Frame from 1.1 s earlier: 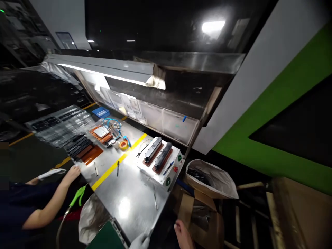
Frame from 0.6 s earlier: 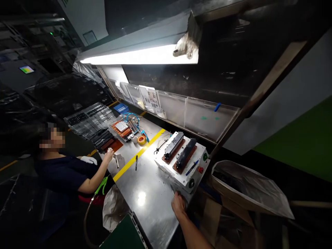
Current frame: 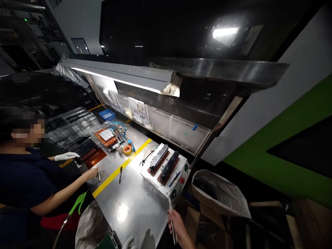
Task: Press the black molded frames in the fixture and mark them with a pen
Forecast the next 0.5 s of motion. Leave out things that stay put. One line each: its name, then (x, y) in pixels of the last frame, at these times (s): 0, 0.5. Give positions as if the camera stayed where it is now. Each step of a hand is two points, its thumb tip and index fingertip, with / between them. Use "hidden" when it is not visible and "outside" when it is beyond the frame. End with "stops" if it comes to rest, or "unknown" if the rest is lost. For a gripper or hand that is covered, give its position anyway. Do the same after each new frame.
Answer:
left hand: (102, 168)/(100, 169) (171, 172)/(172, 166)
right hand: (169, 209)/(167, 214) (181, 172)/(180, 167)

